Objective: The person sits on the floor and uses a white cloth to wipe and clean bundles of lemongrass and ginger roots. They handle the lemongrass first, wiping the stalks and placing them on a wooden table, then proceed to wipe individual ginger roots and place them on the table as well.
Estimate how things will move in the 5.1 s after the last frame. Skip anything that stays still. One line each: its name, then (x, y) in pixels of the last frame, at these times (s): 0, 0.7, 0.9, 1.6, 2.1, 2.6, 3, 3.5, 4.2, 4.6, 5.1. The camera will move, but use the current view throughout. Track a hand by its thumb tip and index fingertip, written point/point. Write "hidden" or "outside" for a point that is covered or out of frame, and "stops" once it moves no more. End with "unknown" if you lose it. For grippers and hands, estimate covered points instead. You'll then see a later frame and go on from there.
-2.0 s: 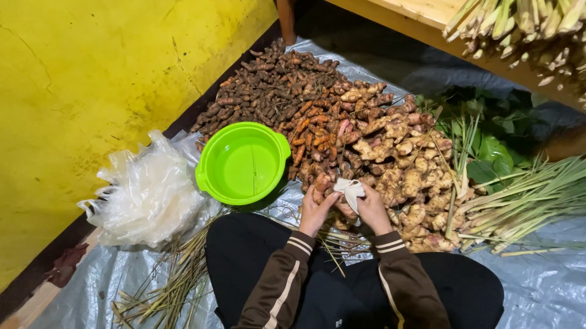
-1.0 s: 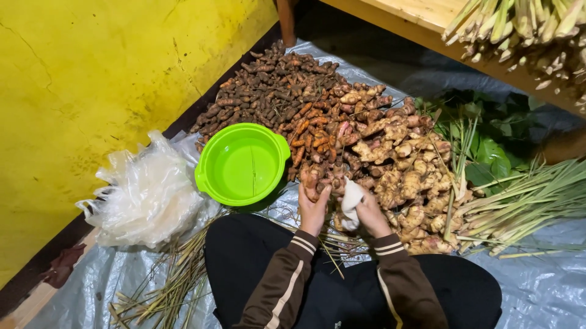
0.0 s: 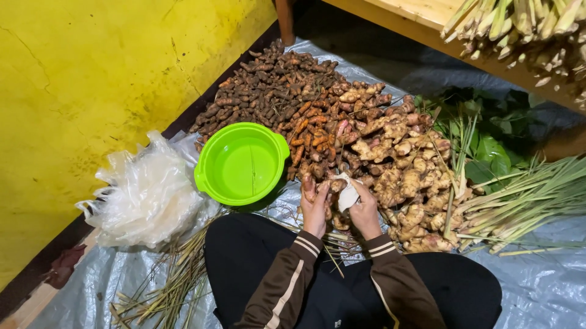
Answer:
white cloth: (347, 194) (354, 200) (355, 201) (358, 187) (347, 218) stops
knobby pinkish ginger root: (325, 187) (328, 188) (333, 181) (333, 174) (342, 163) (380, 92) (435, 23) (439, 22) (434, 19) (459, 6) (458, 5)
left hand: (326, 186)/(309, 176) (331, 181)/(324, 175) (346, 183)/(334, 176) (349, 178)/(333, 168) (354, 169)/(336, 157) (409, 100)/(384, 91) (413, 82)/(407, 73) (389, 124)/(388, 113) (371, 157)/(372, 144) (373, 160)/(373, 149) (366, 163)/(368, 153)
right hand: (345, 195)/(348, 179) (365, 188)/(355, 189) (364, 191)/(353, 194) (363, 187)/(360, 176) (350, 184)/(368, 162) (387, 109)/(408, 84) (428, 31)/(463, 15) (430, 31)/(457, 12) (432, 31)/(435, 23) outside (452, 22)/outside

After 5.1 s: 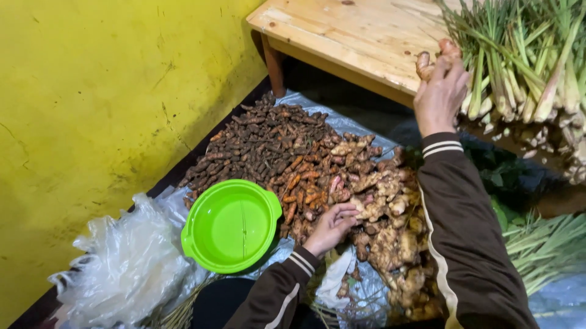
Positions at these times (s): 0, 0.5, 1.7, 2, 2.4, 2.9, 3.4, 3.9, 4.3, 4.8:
white cloth: (336, 279) (336, 279) (353, 275) (353, 273) (363, 263) (331, 270) (340, 267) (358, 272) (334, 261) (337, 265)
knobby pinkish ginger root: (437, 60) (437, 77) stops
branched ginger root with red tip: hidden hidden (336, 188) (337, 189) (325, 218) (326, 264) (334, 270) (340, 273) (325, 259) (323, 258)
left hand: (353, 221)/(355, 209) (323, 236)/(321, 226) (344, 199)/(342, 189) (339, 197)/(337, 185) (319, 214)/(317, 201) (322, 262)/(324, 249) (328, 268)/(330, 250) (334, 268)/(330, 249) (317, 254)/(309, 245) (316, 259)/(309, 250)
right hand: (431, 81)/(440, 59) (336, 237)/(339, 231) (367, 249)/(365, 245) (366, 249)/(364, 241) (379, 249)/(380, 235) (329, 276)/(333, 265) (340, 266)/(343, 264) (360, 252)/(359, 251) (327, 267)/(336, 262) (330, 268)/(339, 264)

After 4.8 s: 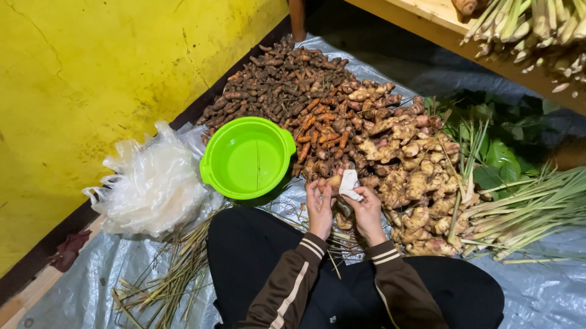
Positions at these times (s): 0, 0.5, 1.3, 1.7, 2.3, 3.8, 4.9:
white cloth: (350, 185) (360, 185) (364, 193) (355, 205) (356, 195) (339, 199) (346, 189)
branched ginger root with red tip: (335, 187) (340, 186) (344, 202) (341, 213) (336, 200) (326, 186) (329, 189)
left hand: (329, 186)/(322, 180) (322, 183)/(321, 176) (332, 192)/(336, 188) (339, 195)/(342, 194) (321, 180)/(339, 189) (294, 179)/(316, 171) (306, 184)/(323, 173)
right hand: (341, 196)/(350, 193) (356, 188)/(363, 188) (364, 186)/(363, 186) (363, 185)/(358, 199) (353, 187)/(370, 177) (337, 200)/(336, 207) (346, 196)/(348, 197)

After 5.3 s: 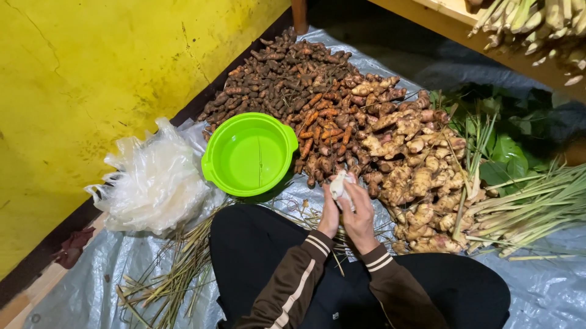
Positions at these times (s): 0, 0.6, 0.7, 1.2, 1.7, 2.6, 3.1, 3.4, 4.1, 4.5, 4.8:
white cloth: (341, 186) (354, 193) (355, 195) (352, 193) (360, 191) (356, 188) (331, 201) (333, 200) (388, 174) (358, 184) (345, 174)
branched ginger root with red tip: (335, 190) (343, 199) (344, 200) (340, 195) (338, 194) (319, 186) (317, 188) (319, 188) (304, 174) (301, 170) (296, 169)
left hand: (321, 180)/(337, 170) (339, 195)/(350, 187) (334, 197)/(347, 191) (342, 195)/(343, 188) (321, 191)/(333, 184) (285, 181)/(306, 170) (283, 177)/(301, 169) (288, 177)/(308, 170) (279, 168)/(303, 164) (312, 171)/(310, 161) (312, 171)/(306, 165)
right hand: (341, 196)/(343, 184) (350, 188)/(347, 195) (356, 184)/(348, 194) (341, 193)/(345, 192) (356, 184)/(363, 175) (359, 192)/(359, 179) (318, 213)/(325, 203) (320, 211)/(332, 209) (389, 170)/(396, 161) (355, 186)/(358, 179) (336, 176)/(347, 164)

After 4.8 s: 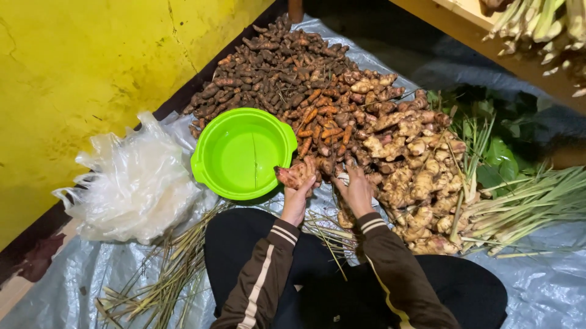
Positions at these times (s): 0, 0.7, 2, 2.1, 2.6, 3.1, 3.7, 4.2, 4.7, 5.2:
white cloth: (343, 177) (370, 190) (343, 178) (329, 173) (346, 180) (341, 177) (352, 177) (343, 182) (354, 185) (348, 195)
branched ginger root with red tip: (298, 175) (292, 175) (306, 181) (305, 182) (306, 180) (308, 182) (312, 182) (316, 185) (315, 185) (309, 188)
left hand: (315, 177)/(308, 170) (312, 177)/(303, 171) (322, 184)/(305, 177) (326, 186)/(309, 176) (324, 183)/(309, 174) (314, 182)/(310, 175) (315, 184)/(314, 177) (325, 189)/(318, 177) (326, 186)/(314, 172) (316, 180)/(307, 177)
right hand: (335, 180)/(345, 168) (359, 176)/(367, 171) (335, 179)/(342, 168) (328, 181)/(327, 175) (339, 168)/(345, 160) (339, 185)/(344, 176) (349, 177)/(360, 162) (350, 186)/(342, 180) (354, 174)/(356, 158) (364, 174)/(351, 179)

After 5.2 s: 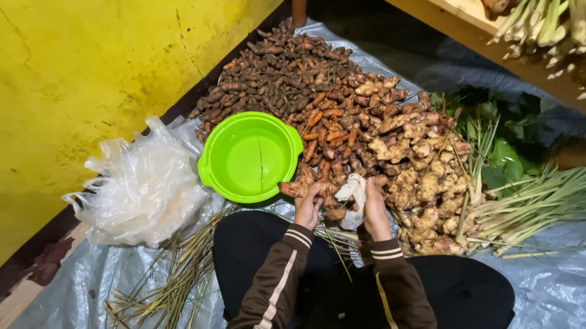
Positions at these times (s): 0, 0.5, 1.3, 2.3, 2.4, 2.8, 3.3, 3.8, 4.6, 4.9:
white cloth: (353, 198) (340, 206) (365, 215) hidden hidden hidden hidden hidden hidden hidden
branched ginger root with red tip: (313, 192) (309, 191) (312, 178) (324, 182) (326, 181) (339, 179) (351, 171) (372, 163) outside (460, 1)
left hand: (320, 184)/(311, 181) (316, 183)/(306, 183) (315, 165)/(306, 168) (329, 170)/(319, 173) (333, 169)/(321, 170) (368, 191)/(350, 172) (339, 165)/(332, 157) (387, 153)/(368, 155) (386, 150)/(374, 137) (415, 104)/(408, 92)
right hand: (369, 178)/(355, 183) (325, 217)/(337, 204) (368, 198)/(362, 196) (354, 205)/(354, 188) (359, 201)/(356, 189) (387, 181)/(376, 182) (388, 182)/(386, 171) (369, 185)/(375, 173) outside (448, 16)/(464, 20)

